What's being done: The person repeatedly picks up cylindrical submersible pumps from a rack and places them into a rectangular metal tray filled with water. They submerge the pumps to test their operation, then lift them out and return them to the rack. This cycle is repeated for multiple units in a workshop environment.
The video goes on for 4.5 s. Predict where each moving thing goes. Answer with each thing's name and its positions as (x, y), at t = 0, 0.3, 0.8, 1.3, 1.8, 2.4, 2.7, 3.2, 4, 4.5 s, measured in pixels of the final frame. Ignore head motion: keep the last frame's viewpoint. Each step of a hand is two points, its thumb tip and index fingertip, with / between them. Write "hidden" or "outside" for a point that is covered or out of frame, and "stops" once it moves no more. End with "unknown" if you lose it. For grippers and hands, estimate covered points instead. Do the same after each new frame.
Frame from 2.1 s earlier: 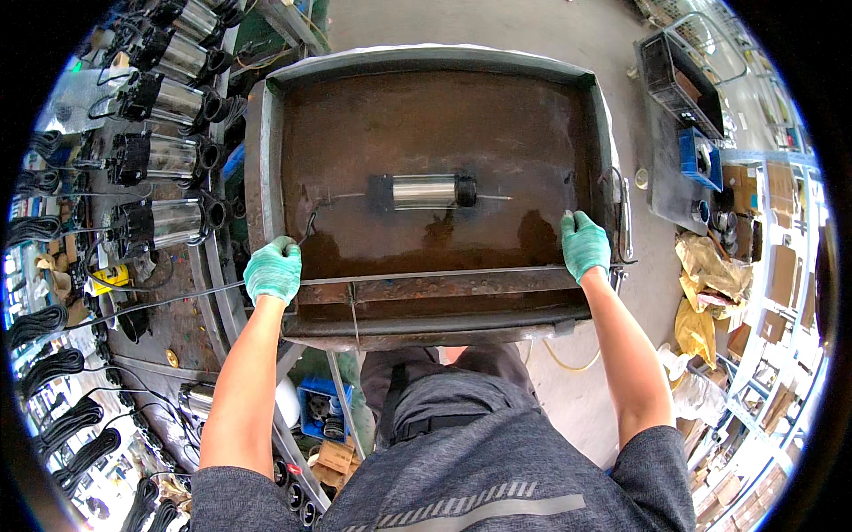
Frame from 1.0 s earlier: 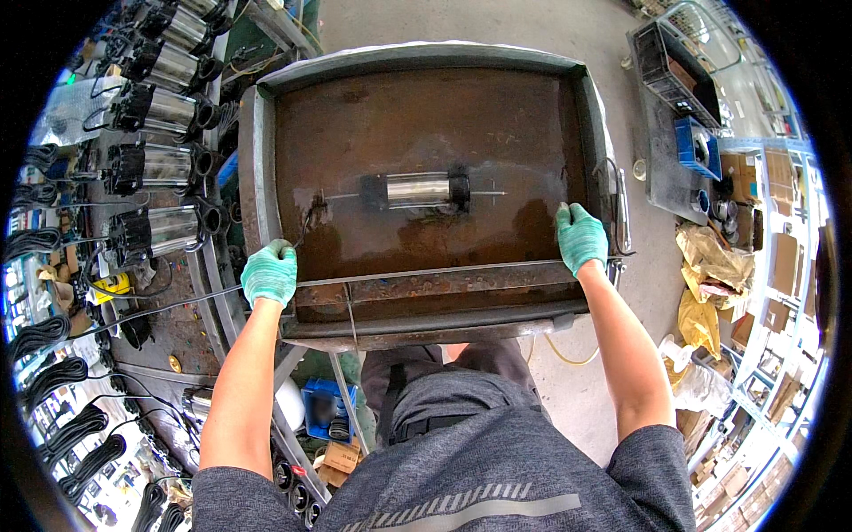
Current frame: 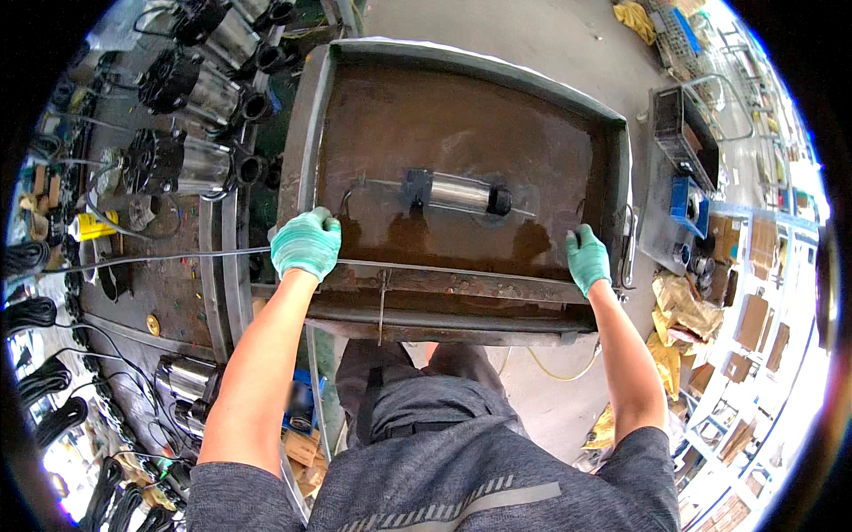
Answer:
steel and black submersible pump: (457, 194) (455, 194) (454, 193) (455, 193) (495, 225) (438, 318) (435, 312) (424, 301) (428, 293) hidden
metal T-handle tool: (382, 182) (378, 182) (377, 182) (375, 183) (374, 217) (322, 317) (326, 315) (323, 312) (341, 292) (338, 292)
left hand: (330, 220)/(325, 219) (333, 220)/(327, 222) (335, 221)/(330, 222) (332, 217)/(329, 213) (237, 200)/(245, 191) (168, 312)/(177, 307) (242, 366)/(232, 345) (311, 347)/(306, 329) (325, 294)/(325, 276) (335, 298)/(327, 271)
right hand: (571, 233)/(576, 233) (505, 202)/(518, 192) (499, 199)/(516, 185) (495, 199)/(514, 183) (564, 224)/(578, 201) (499, 316)/(516, 291) (491, 328)/(508, 307) (462, 304)/(474, 282) (470, 295)/(480, 285) unknown

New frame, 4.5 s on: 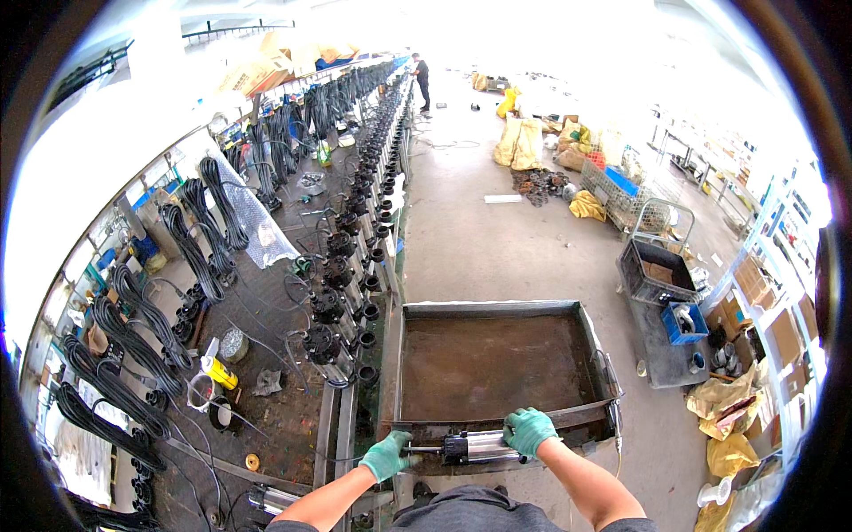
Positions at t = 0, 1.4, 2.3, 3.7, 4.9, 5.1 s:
metal T-handle tool: (419, 450) (420, 450) (416, 448) (401, 424) stops
left hand: (417, 454)/(411, 438) (410, 461)/(410, 445) (399, 443)/(401, 451) (468, 461)/(443, 439) (371, 449)/(375, 452) (358, 443)/(366, 446)

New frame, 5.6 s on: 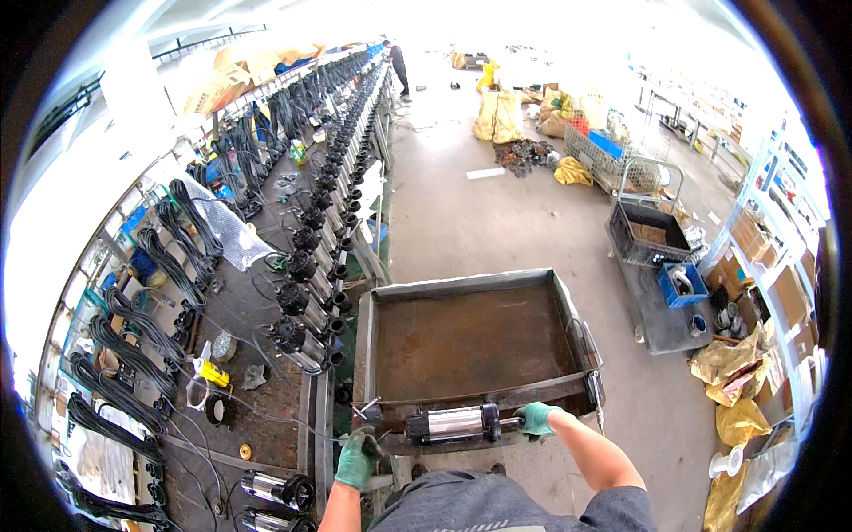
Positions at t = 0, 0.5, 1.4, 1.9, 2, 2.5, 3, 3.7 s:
steel and black submersible pump: (453, 424) (446, 424) (517, 403) (521, 402) (522, 402) (476, 419) (459, 419) (509, 413)
thin metal air fitting: (510, 422) (502, 421) (590, 396) hidden hidden hidden hidden hidden
left hand: (358, 432)/(367, 429) (356, 430)/(365, 427) (397, 415)/(418, 417) (420, 411)/(439, 410) (421, 411)/(440, 410) (340, 401)/(350, 411) (330, 407)/(342, 421) (410, 399)/(424, 405)
right hand: (520, 430)/(513, 428) (510, 412)/(506, 411) (593, 405)/(594, 401) (561, 404)/(563, 399) (552, 402)/(555, 397) (525, 397)/(535, 394) (512, 407)/(524, 399) (544, 410)/(542, 396)

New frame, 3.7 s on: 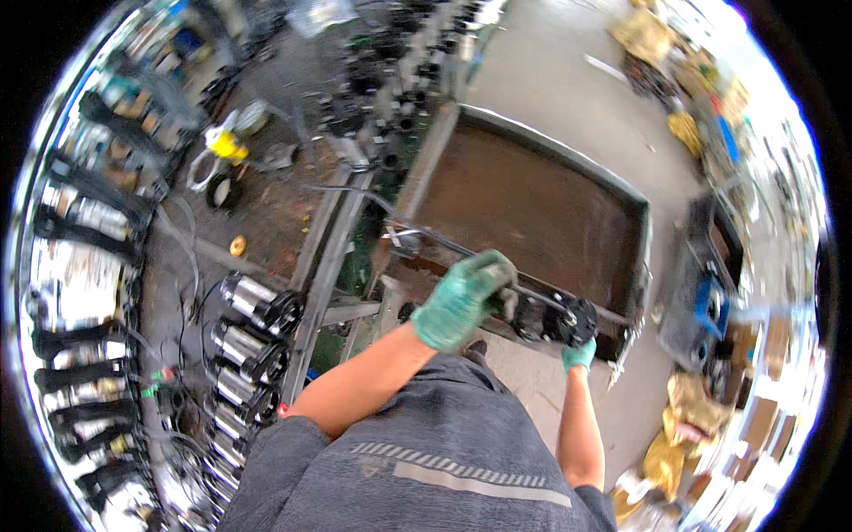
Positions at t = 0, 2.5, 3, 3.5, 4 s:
steel and black submersible pump: (552, 319) hidden (269, 257) stops
left hand: (494, 264)/(502, 279) (260, 285)/(323, 222) (202, 287)/(285, 210) (245, 268)/(338, 228) (321, 283)/(366, 275)
right hand: (568, 328)/(573, 312) (281, 508)/(235, 474) (373, 353)/(362, 329) (424, 399)/(417, 374) (447, 465)/(438, 466)

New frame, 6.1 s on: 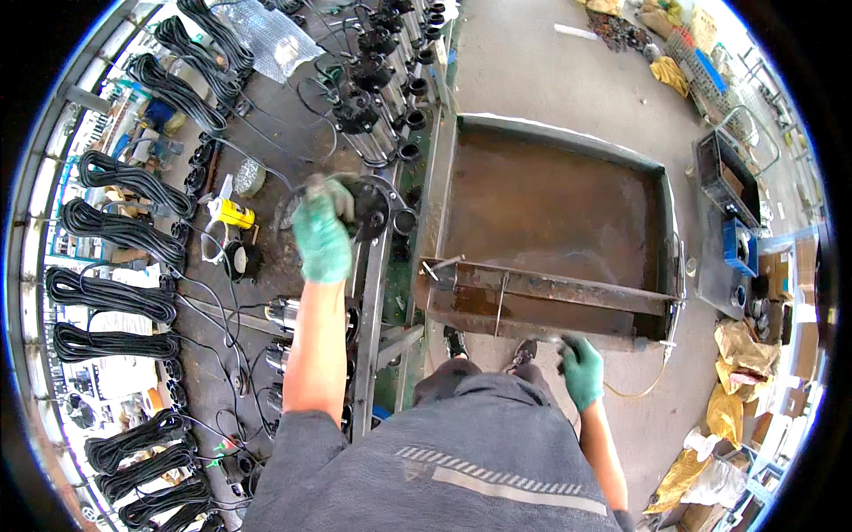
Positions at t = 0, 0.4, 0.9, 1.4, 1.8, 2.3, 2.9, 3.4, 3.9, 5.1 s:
steel and black submersible pump: (357, 210) (484, 322) (531, 308) (527, 306) stops
thin metal air fitting: hidden hidden hidden hidden (660, 326) (590, 320) (576, 317) (584, 320) stops
left hand: (310, 183)/(333, 213) (374, 280)/(399, 310) (461, 290)/(457, 305) (497, 319)/(473, 295) (497, 319)/(473, 297) (494, 319)/(466, 296) (496, 319)/(467, 294) (496, 318)/(468, 294) (493, 318)/(466, 295) (501, 320)/(470, 296)
right hand: (565, 349)/(561, 335) (548, 331)/(545, 303) (579, 305)/(586, 289) (645, 347)/(657, 348) (654, 338)/(662, 330) (605, 326)/(603, 317) (594, 311)/(592, 309) (599, 309)/(593, 327) (588, 307)/(586, 319) (596, 310)/(589, 309)

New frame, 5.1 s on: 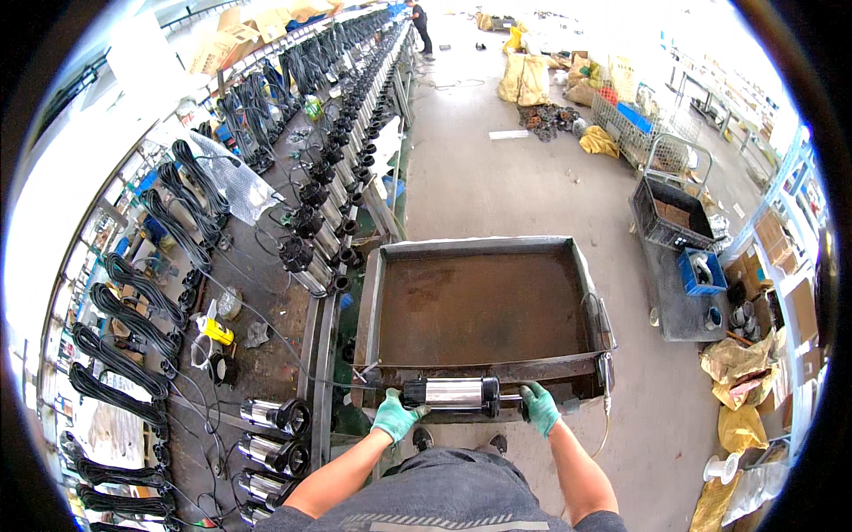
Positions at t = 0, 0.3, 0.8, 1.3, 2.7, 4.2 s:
yellow air hose with metal nozzle: (607, 402) (607, 402) (607, 402) (607, 402) (572, 428) (614, 373)
right hand: (521, 387)/(516, 388) (524, 406)/(520, 391) (519, 386)/(514, 391) (522, 400)/(522, 388) (553, 384)/(553, 383) (613, 372)/(616, 366)

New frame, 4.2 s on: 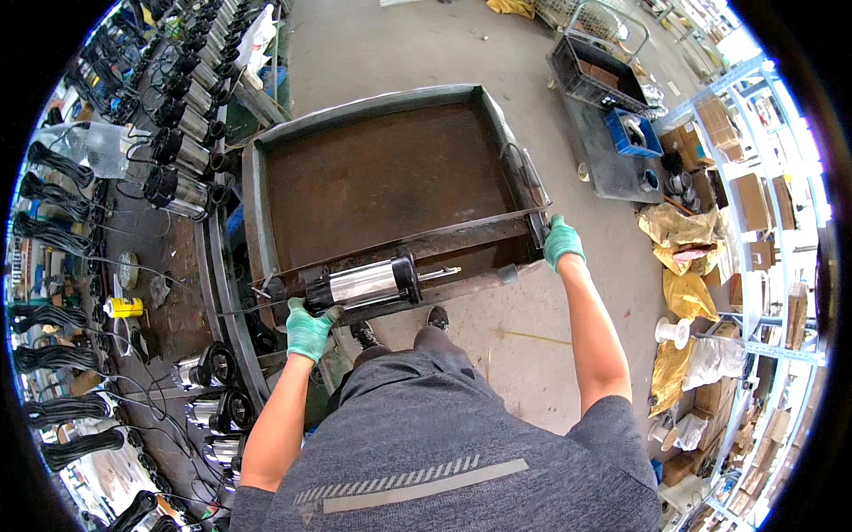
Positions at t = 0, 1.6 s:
yellow air hose with metal nozzle: (550, 234) (507, 277)
left hand: (341, 310)/(308, 300) (280, 294)/(270, 290)
right hand: (548, 232)/(551, 225) (393, 252)/(394, 244)

